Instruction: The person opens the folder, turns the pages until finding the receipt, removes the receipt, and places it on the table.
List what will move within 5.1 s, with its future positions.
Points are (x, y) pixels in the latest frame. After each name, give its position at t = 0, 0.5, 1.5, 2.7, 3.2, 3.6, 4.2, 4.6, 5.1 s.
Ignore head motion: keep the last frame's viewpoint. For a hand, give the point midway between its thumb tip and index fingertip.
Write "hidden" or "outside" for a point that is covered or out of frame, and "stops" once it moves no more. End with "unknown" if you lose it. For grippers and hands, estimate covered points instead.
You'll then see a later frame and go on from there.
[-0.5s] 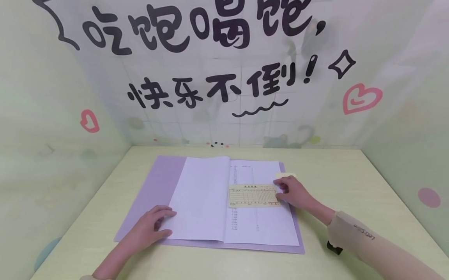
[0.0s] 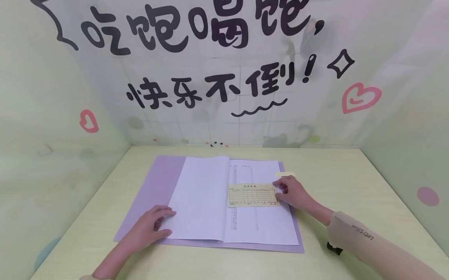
cream paper receipt: (253, 195) (253, 197) (257, 195) (288, 188) (304, 188) (318, 189) (325, 194) (324, 194) (321, 198)
right hand: (269, 190) (268, 190) (273, 188) (306, 183) (323, 183) (336, 185) (342, 188) (340, 190) (337, 192)

